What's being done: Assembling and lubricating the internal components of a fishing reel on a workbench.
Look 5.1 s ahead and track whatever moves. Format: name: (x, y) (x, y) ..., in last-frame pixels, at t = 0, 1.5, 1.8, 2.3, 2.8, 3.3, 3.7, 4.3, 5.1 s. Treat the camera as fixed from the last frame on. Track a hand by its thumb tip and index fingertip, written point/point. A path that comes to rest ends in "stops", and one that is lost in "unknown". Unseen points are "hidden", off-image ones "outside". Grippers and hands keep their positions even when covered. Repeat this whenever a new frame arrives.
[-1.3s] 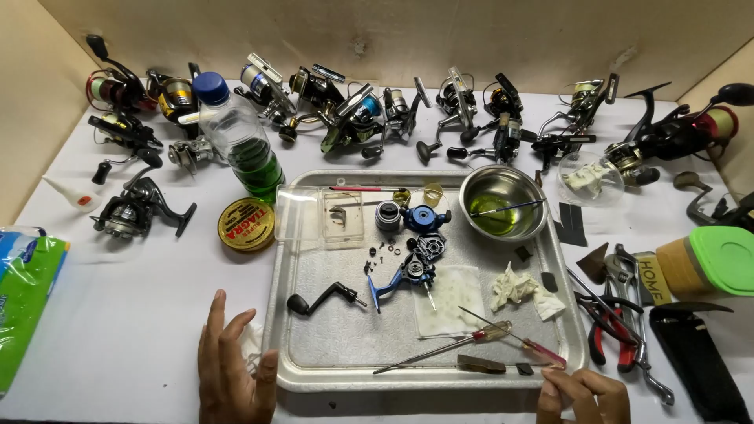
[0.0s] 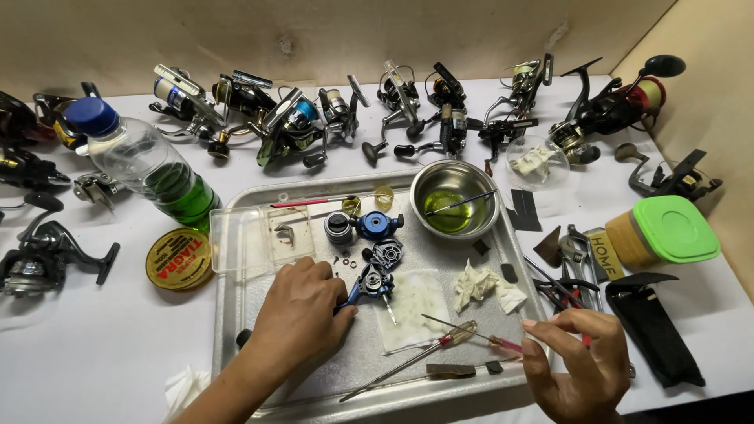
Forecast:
blue fishing reel body: (370, 284) (408, 269) (402, 261) (382, 272) (377, 263) (362, 246) (363, 247) (366, 237) (369, 256)
left hand: (358, 311)/(337, 304) (378, 269)/(362, 260) (367, 263)/(323, 221) (363, 265)/(390, 248) (364, 263)/(386, 246) (356, 257)/(362, 236) (351, 255)/(351, 234) (352, 268)/(352, 227) (338, 245)/(365, 228)
right hand: (530, 339)/(530, 326) (432, 249)/(407, 240) (423, 243)/(403, 235) (410, 262)/(392, 255) (409, 269)/(406, 255) (404, 279)/(414, 296) (375, 320)/(372, 327) (385, 301)/(389, 314) (428, 262)/(426, 279)

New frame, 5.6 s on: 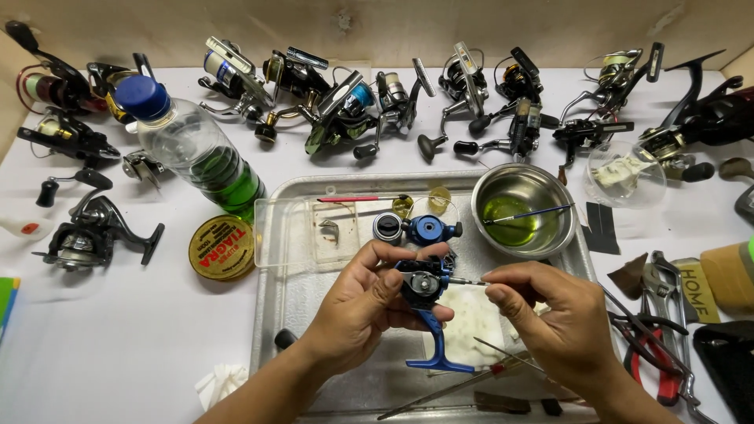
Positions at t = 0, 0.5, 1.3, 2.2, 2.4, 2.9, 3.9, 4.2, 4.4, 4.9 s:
blue fishing reel body: (424, 292) (422, 287) (423, 287) (426, 287) (427, 287) (449, 317) (431, 310) stops
left hand: (398, 271)/(410, 263) (405, 288)/(415, 258) (407, 288)/(413, 259) (401, 273)/(413, 259) (403, 275)/(413, 262) (425, 297)/(437, 282) (435, 340)/(435, 283) (437, 342)/(437, 289) stops
right hand: (490, 291)/(487, 283) (482, 292)/(485, 284) (482, 294)/(483, 290) (486, 284)/(487, 275) (487, 281)/(488, 275) (492, 275)/(491, 266) (479, 291)/(476, 281) (469, 303)/(467, 294) (467, 304)/(466, 298) (468, 300)/(463, 300)

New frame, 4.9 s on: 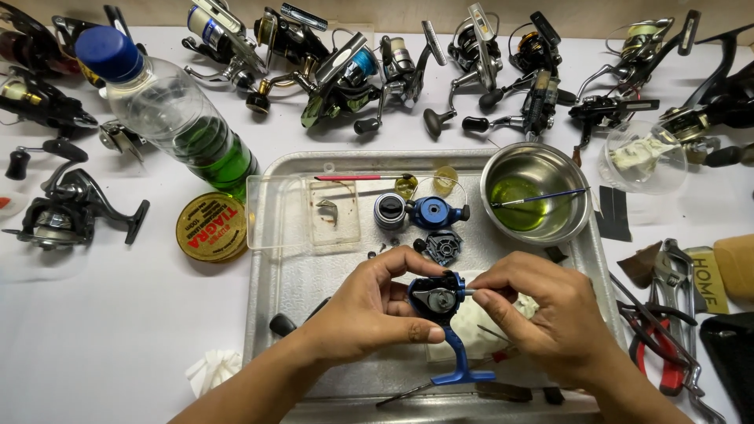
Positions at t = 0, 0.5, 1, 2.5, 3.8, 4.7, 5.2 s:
blue fishing reel body: (438, 306) (439, 308) (438, 308) (437, 306) (405, 271) (434, 323) (433, 322)
red-handled brush: (358, 178) (358, 178) (358, 178) (358, 178) (358, 178) (348, 178) (368, 137)
left hand: (439, 336)/(440, 280) (440, 339)/(443, 282) (439, 339)/(442, 282) (439, 337)/(439, 283) (392, 287)/(411, 241) (418, 353)/(441, 297) (417, 353)/(440, 298)
right hand: (478, 293)/(471, 292) (476, 305)/(475, 290) (475, 300)/(473, 292) (475, 302)/(474, 287) (607, 221)/(583, 253) (364, 183)/(356, 170) (374, 146)/(348, 134)

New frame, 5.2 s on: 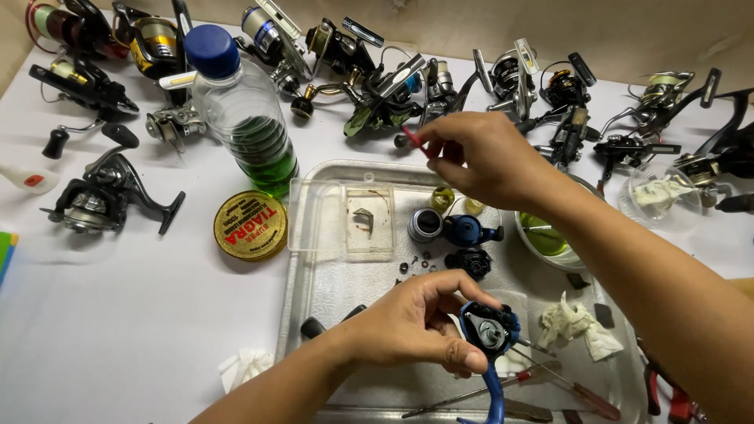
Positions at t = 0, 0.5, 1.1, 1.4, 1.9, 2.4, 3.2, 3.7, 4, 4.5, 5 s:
red-handled brush: (428, 153) (471, 170) (462, 177) (479, 171) (718, 244) (642, 320) (597, 339) (590, 347) (596, 355) (610, 368) (613, 359)
left hand: (477, 364)/(493, 313) (478, 364)/(495, 313) (479, 365)/(496, 314) (482, 364)/(498, 316) (482, 366)/(497, 318) (480, 371)/(498, 324) (481, 377)/(500, 327) (483, 378)/(499, 327) (485, 375)/(499, 326) stops
right hand: (429, 161)/(406, 148) (460, 182)/(463, 175) (448, 190)/(455, 182) (463, 183)/(468, 171) (692, 253)/(721, 234) (605, 330)/(621, 315) (546, 347)/(567, 334) (542, 350)/(561, 340) (547, 353)/(559, 346) (557, 361)/(576, 361) (559, 356)/(581, 346)

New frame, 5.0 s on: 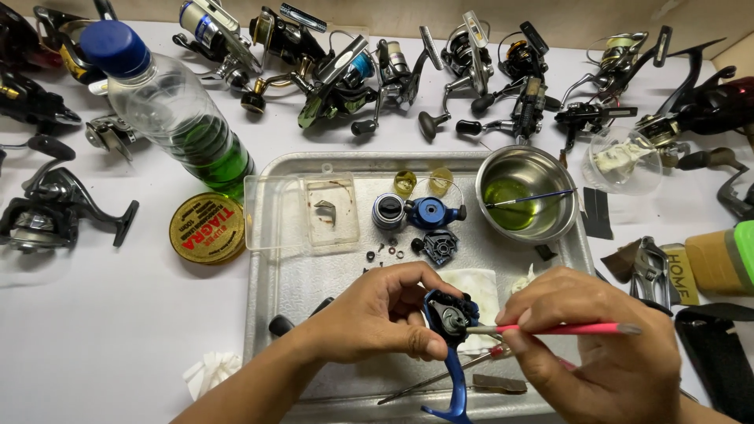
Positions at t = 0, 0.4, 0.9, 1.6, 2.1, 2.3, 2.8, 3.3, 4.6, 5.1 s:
blue fishing reel body: (451, 323) (451, 326) (450, 327) (451, 327) (453, 330) (454, 331) (454, 330) (455, 327) (438, 288) (438, 290)
red-handled brush: (550, 329) (545, 312) (529, 332) (526, 340) (555, 319) (546, 321) (556, 339) (550, 356) (528, 265) (519, 272)
left hand: (442, 352)/(457, 305) (442, 354)/(459, 307) (444, 357)/(459, 310) (444, 357)/(460, 310) (443, 360)/(463, 308) (444, 362)/(464, 309) (442, 362)/(463, 309) (444, 359)/(462, 307) (436, 311)/(442, 262) (437, 314)/(443, 265)
right hand: (506, 331)/(525, 319) (502, 317)/(521, 308) (484, 331)/(497, 325) (485, 331)/(496, 325) (510, 319)/(525, 309) (507, 325)/(515, 319) (514, 336)/(526, 330) (505, 349)/(525, 347) (500, 273)/(512, 266) (489, 276)/(502, 270)

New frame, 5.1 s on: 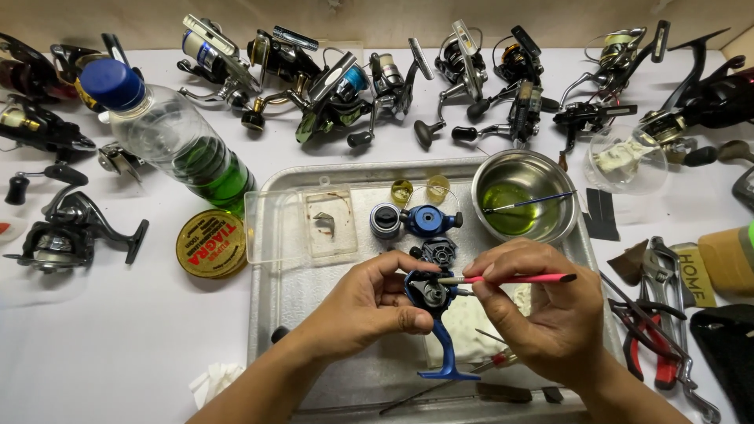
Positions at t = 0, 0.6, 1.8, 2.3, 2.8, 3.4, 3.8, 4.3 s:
blue fishing reel body: (431, 298) (431, 299) (434, 304) (439, 316) (439, 333) (435, 332) (435, 324) (432, 314)
red-handled brush: (507, 279) (515, 294) (505, 294) (552, 255) (378, 138) (351, 192) stops
left hand: (429, 323)/(437, 272) (431, 324)/(438, 275) (432, 334)/(437, 283) (433, 347)/(445, 295) (430, 363)/(448, 310) (426, 362)/(445, 312) (426, 354)/(443, 302) (429, 347)/(438, 290)
right hand: (477, 285)/(489, 278) (482, 299)/(495, 293) (471, 302)/(485, 293) (539, 267)/(544, 251) (378, 163)/(370, 146) (354, 214)/(348, 189) (363, 181)/(372, 173) (493, 287)/(483, 283)

